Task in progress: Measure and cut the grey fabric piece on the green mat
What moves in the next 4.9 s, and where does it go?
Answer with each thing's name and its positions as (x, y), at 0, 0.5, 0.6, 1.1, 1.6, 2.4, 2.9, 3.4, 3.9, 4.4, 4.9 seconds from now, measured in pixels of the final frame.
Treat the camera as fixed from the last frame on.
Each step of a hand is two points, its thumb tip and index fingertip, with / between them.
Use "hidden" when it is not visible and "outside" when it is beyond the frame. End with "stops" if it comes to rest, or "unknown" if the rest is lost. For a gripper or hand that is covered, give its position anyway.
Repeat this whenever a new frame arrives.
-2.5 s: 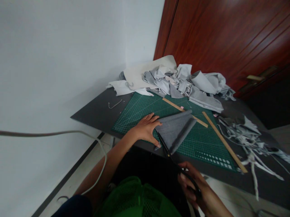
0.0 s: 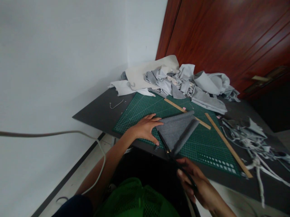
grey fabric piece: (177, 130) (177, 130) (177, 130) (177, 129) (176, 130) (177, 130) (177, 130) (177, 128) (171, 120) (170, 126) (160, 115)
black scissors: (175, 163) (174, 159) (174, 159) (174, 159) (175, 160) (183, 141) (184, 140) (185, 141) (184, 140) (183, 138) (185, 150)
small grey fabric offcut: hidden hidden hidden hidden (157, 147) (157, 140) (124, 101) (120, 112) stops
left hand: (158, 146)/(163, 125) (157, 146)/(163, 125) (157, 147)/(163, 125) (157, 146)/(163, 124) (158, 144)/(163, 125) (164, 150)/(158, 139) (127, 102)/(125, 99) (172, 137)/(172, 130) (169, 130)/(163, 125) (164, 136)/(166, 138) (159, 120)/(157, 117)
right hand: (178, 168)/(177, 164) (176, 164)/(176, 160) (176, 163)/(175, 160) (175, 162)/(174, 159) (179, 167)/(178, 162) (188, 143)/(186, 143) (188, 144)/(186, 143) (189, 143)/(186, 143) (186, 143)/(186, 143) (183, 147)/(183, 143) (185, 159)/(184, 153)

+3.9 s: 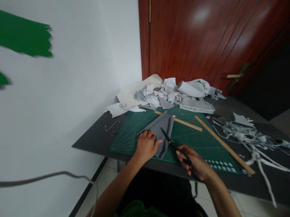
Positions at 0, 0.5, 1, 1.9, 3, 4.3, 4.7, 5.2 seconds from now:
grey fabric piece: (160, 131) (159, 136) (150, 128) (154, 131) (149, 131) stops
black scissors: (175, 148) (176, 146) (176, 158) (181, 143) (176, 146) (189, 199) (186, 198) (185, 198)
left hand: (161, 141)/(157, 137) (158, 148)/(161, 150) (151, 133)/(150, 130) (166, 150)/(165, 147) (167, 156)/(171, 154) (167, 162)/(176, 159) (167, 162)/(174, 162) (168, 163)/(175, 162)
right hand: (176, 150)/(179, 150) (178, 155)/(177, 151) (178, 167)/(177, 162) (181, 151)/(180, 145) (177, 155)/(177, 148) (193, 211)/(186, 200) (186, 209)/(184, 199) (184, 213)/(184, 201)

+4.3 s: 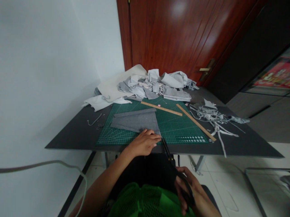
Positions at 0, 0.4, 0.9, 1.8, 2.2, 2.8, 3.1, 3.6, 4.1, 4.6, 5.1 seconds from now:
right hand: (177, 174)/(172, 170) (172, 175)/(170, 170) (171, 178)/(171, 171) (172, 179)/(170, 171) (171, 180)/(171, 171) (171, 179)/(171, 172) (170, 179)/(171, 173) (171, 180)/(171, 172) stops

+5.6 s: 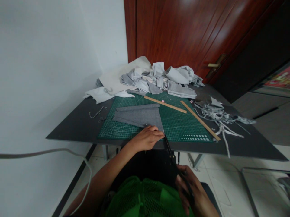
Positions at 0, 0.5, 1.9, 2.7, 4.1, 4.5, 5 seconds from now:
black scissors: (175, 165) (174, 162) (173, 164) (175, 163) (173, 161) (173, 161) (172, 158)
right hand: (177, 173)/(175, 168) (174, 168)/(173, 163) (173, 173)/(172, 165) (175, 167)/(174, 164) (171, 167)/(171, 162) (172, 165)/(172, 162) (171, 161)/(172, 159)

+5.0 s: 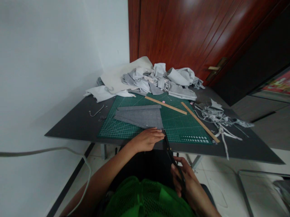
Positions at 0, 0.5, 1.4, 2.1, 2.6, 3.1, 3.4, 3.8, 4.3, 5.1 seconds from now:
grey fabric piece: (142, 117) (142, 117) (142, 117) (142, 117) (141, 116) (141, 116) (140, 116) (141, 115) (142, 110) (157, 118)
black scissors: (172, 159) (172, 159) (173, 160) (183, 151) (181, 145) (191, 134) (192, 103) (187, 99) (188, 101) (189, 92)
left hand: (156, 141)/(165, 140) (156, 142)/(165, 141) (156, 142)/(164, 141) (160, 140)/(162, 136) (156, 131)/(152, 130) (158, 134)/(155, 132) (156, 134)/(155, 130) (154, 132)/(155, 130) (160, 119)/(160, 118) (158, 113)/(157, 115)
right hand: (171, 162)/(172, 160) (171, 164)/(172, 161) (174, 164)/(173, 161) (185, 159)/(183, 154) (184, 150)/(182, 150) (190, 144)/(193, 140) (187, 117)/(188, 110) (185, 109)/(182, 104) (189, 111)/(185, 109) (162, 109)/(159, 110)

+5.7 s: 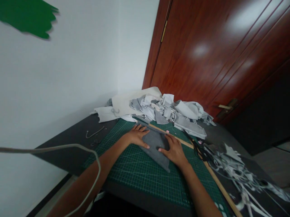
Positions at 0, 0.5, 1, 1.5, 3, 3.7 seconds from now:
grey fabric piece: (154, 145) (153, 143) (156, 141) (164, 137) (162, 148) (162, 150)
left hand: (148, 150)/(149, 132) (141, 140)/(144, 131) (142, 139)/(143, 132) (150, 125)/(147, 125) (163, 137)/(161, 137) (162, 137)/(161, 136)
right hand: (159, 149)/(163, 137) (160, 148)/(161, 143) (173, 141)/(172, 141) (183, 136)/(181, 138) (166, 143)/(164, 147) (166, 142)/(165, 145)

